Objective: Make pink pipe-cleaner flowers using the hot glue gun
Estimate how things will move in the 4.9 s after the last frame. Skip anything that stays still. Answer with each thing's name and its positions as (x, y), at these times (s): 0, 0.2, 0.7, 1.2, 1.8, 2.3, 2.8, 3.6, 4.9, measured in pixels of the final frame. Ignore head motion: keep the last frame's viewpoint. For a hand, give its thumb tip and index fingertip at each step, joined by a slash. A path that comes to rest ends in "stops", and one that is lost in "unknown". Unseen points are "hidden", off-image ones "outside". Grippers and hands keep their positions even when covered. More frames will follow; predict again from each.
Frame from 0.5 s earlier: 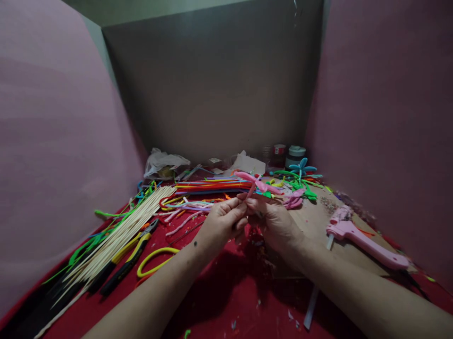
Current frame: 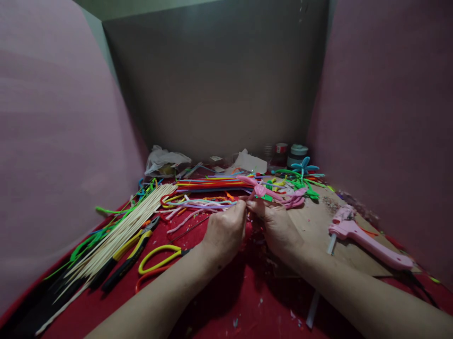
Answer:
pink pipe-cleaner flower: (257, 188) (255, 186) (255, 183) (256, 181) (254, 182) (254, 179) (256, 181) (256, 184) (255, 180)
left hand: (243, 212)/(245, 216) (243, 208)/(247, 214) (250, 200)/(253, 206) (249, 201)/(253, 205) (246, 204)/(249, 212) (249, 200)/(249, 209) (249, 201)/(250, 209) (245, 210)/(243, 213) (252, 204)/(250, 214)

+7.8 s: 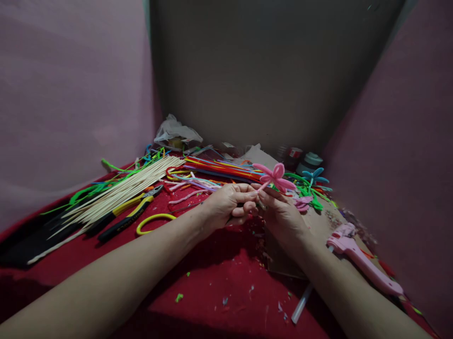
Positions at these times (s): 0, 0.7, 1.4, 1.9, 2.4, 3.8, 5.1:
pink pipe-cleaner flower: (273, 179) (274, 181) (272, 177) (276, 177) (276, 180) (276, 175) (289, 166)
left hand: (260, 194)/(258, 199) (253, 197)/(254, 201) (259, 194)/(257, 199) (260, 195)/(257, 204) (252, 199)/(252, 203) (263, 194)/(260, 206) (264, 187)/(262, 186)
right hand: (260, 194)/(258, 187) (259, 194)/(258, 191) (260, 193)/(256, 193) (261, 194)/(260, 190) (259, 195)/(258, 190) (261, 195)/(257, 190) (274, 184)/(270, 181)

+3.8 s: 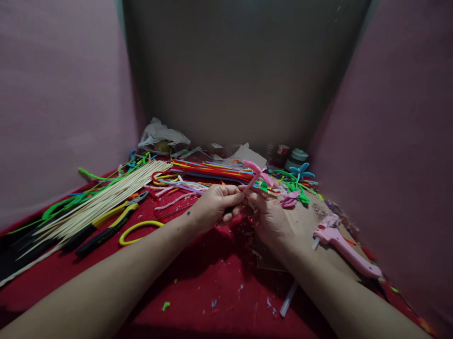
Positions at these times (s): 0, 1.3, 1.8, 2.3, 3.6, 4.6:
pink pipe-cleaner flower: (259, 174) (270, 165) (264, 173) (261, 173) (259, 170) (265, 176)
left hand: (247, 193)/(246, 205) (247, 187)/(246, 185) (243, 198)/(246, 198) (247, 192)/(243, 201) (241, 193)/(242, 203) (245, 196)/(246, 206)
right hand: (246, 194)/(242, 190) (258, 183)/(254, 180) (250, 190)/(247, 187) (248, 191)/(243, 188) (245, 193)/(241, 189) (243, 195)/(241, 191)

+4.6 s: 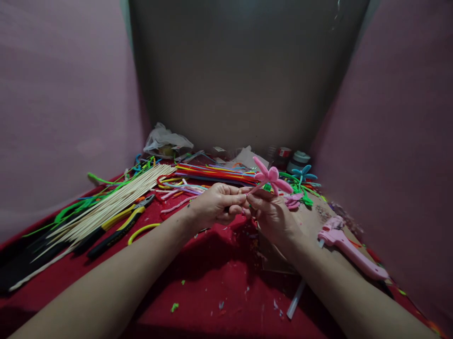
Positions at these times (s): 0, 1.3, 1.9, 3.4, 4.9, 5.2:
pink pipe-cleaner flower: (269, 178) (267, 171) (262, 170) (327, 155) (284, 168) (280, 170)
green pipe-cleaner leaf: (267, 187) (267, 187) (267, 187) (266, 196) (270, 159) (269, 162)
left hand: (250, 197)/(251, 208) (252, 197)/(252, 210) (252, 192)/(250, 201) (260, 200)/(253, 204) (273, 190)/(269, 194) (272, 189)/(266, 196)
right hand: (248, 197)/(245, 193) (251, 193)/(249, 193) (250, 194)/(245, 187) (301, 171)/(302, 169) (272, 188)/(271, 186) (269, 191)/(268, 193)

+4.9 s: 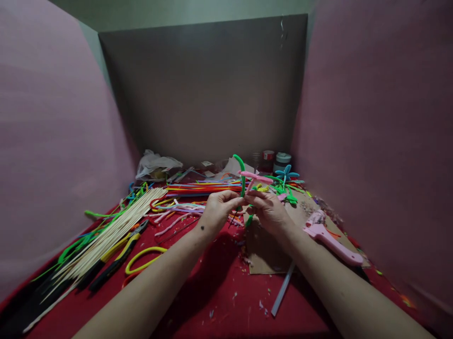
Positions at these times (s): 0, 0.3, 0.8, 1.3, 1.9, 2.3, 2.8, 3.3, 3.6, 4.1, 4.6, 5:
green pipe-cleaner leaf: (242, 172) (242, 174) (239, 177) (242, 181) (242, 180) (244, 181) (255, 188) (253, 192) (253, 194) (265, 188) (265, 193) (258, 190)
left hand: (247, 200)/(245, 204) (246, 200)/(243, 206) (242, 200)/(237, 208) (241, 208)/(243, 210) (241, 204)/(235, 213) (241, 207)/(243, 206) (243, 206)/(242, 209) (235, 208)/(240, 207) (240, 203)/(240, 211) (240, 206)/(240, 212) (239, 208)/(242, 205) (235, 210)/(239, 214)
right hand: (246, 199)/(246, 196) (245, 201)/(245, 203) (241, 204)/(242, 204) (242, 203)/(241, 203) (241, 204)/(239, 200) (246, 206)/(243, 201) (242, 202)/(239, 200) (240, 202)/(235, 200) (239, 203)/(234, 200) stops

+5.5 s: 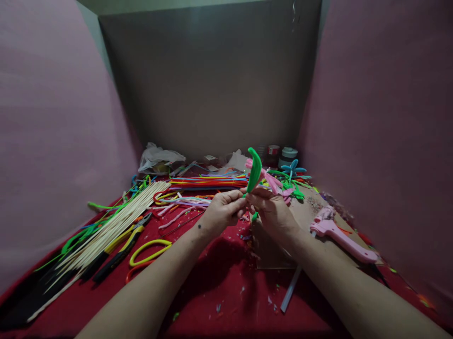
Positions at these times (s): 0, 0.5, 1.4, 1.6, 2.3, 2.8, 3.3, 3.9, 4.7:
green pipe-cleaner leaf: (255, 169) (248, 166) (252, 167) (251, 170) (256, 180) (262, 185) (260, 189) (270, 178) (252, 171)

